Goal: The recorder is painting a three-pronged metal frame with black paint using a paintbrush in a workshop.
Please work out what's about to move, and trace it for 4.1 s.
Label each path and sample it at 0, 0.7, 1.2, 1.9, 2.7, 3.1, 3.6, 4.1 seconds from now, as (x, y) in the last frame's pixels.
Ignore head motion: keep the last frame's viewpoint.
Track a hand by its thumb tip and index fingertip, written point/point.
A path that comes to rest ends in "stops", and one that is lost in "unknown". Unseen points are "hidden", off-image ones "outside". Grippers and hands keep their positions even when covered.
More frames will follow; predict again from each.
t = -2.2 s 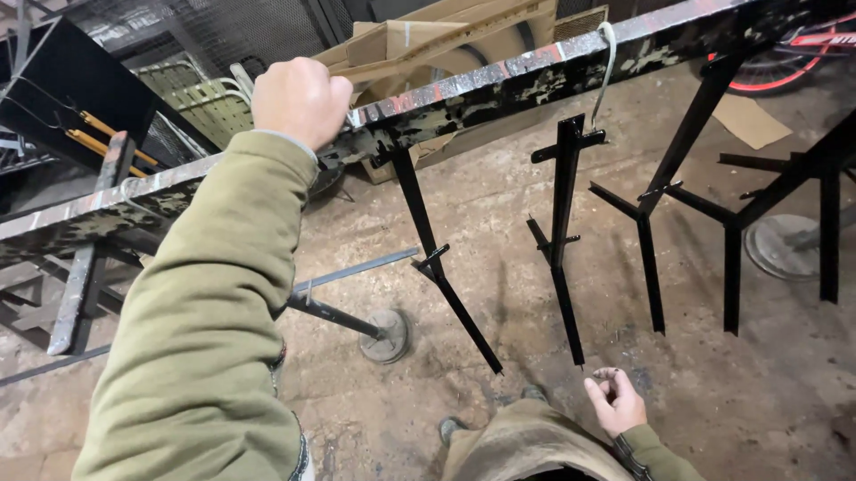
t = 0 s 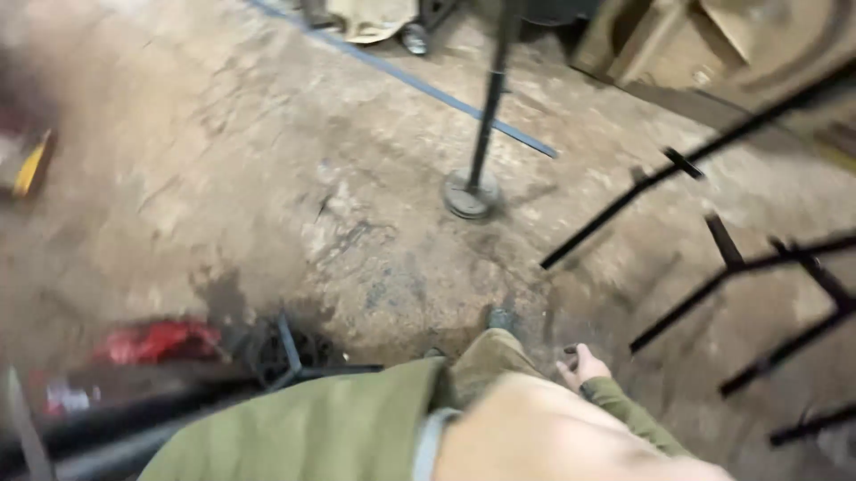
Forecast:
unpainted three-pronged steel frame: (297, 370) (297, 370) (312, 354) (325, 360) (313, 359) (365, 364) (406, 374) (436, 387)
left hand: outside/(665, 479) (364, 480)/outside (282, 399)/(280, 401) (288, 418)/(283, 423) (278, 434)/(276, 440) outside outside outside
right hand: (554, 365)/(565, 351) (530, 330)/(538, 316) (578, 359)/(589, 348) (587, 381)/(600, 370) (581, 401)/(593, 393) (569, 404)/(580, 396) (564, 397)/(573, 387) (499, 400)/(507, 402)

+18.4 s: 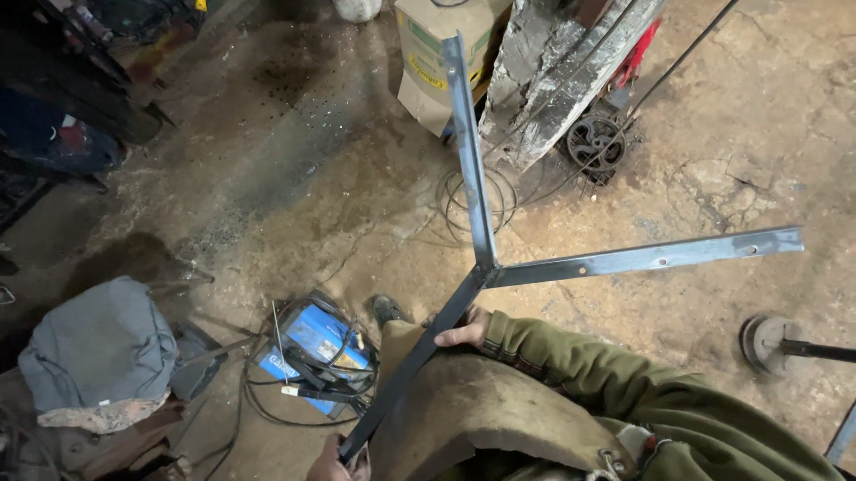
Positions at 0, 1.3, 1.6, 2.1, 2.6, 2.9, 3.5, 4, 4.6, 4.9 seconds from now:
unpainted three-pronged steel frame: (476, 283) (461, 283) (454, 283) (413, 266) (386, 256) (366, 253) (363, 256) (358, 256) (302, 213) (250, 164)
left hand: (361, 451)/(343, 441) (360, 381)/(357, 381) (350, 378)/(353, 376) (345, 395)/(331, 378) (292, 393)/(286, 396) (280, 404)/(268, 411) (298, 414)/(284, 413) (303, 427)/(276, 410) (288, 362)/(261, 360) (223, 315)/(198, 315)
right hand: (441, 342)/(429, 325) (437, 320)/(419, 303) (435, 317)/(434, 312) (396, 306)/(399, 307) (381, 315)/(365, 294) (371, 315)/(347, 295) (373, 306)/(352, 289) (366, 306)/(345, 309) (289, 264)/(282, 261) (230, 210)/(226, 210)

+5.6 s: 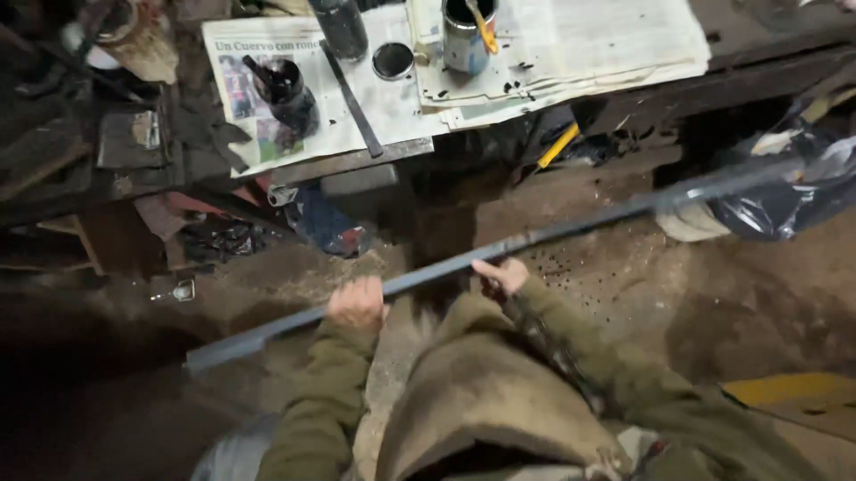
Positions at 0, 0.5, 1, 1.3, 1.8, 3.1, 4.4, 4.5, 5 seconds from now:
unpainted three-pronged steel frame: (492, 250) (467, 224) (460, 235) (455, 239) (453, 234) (496, 273) (509, 283) stops
left hand: (391, 304)/(375, 294) (391, 264)/(366, 258) (387, 273)/(370, 266) (395, 274)/(368, 274) (396, 268)/(370, 268) (376, 320)/(369, 301) (374, 317)/(371, 299) stops
right hand: (478, 267)/(500, 286) (448, 248)/(459, 257) (450, 251)/(454, 260) (449, 257)/(457, 268) (452, 247)/(452, 256) (459, 274)/(464, 274) (468, 286)/(478, 288) stops

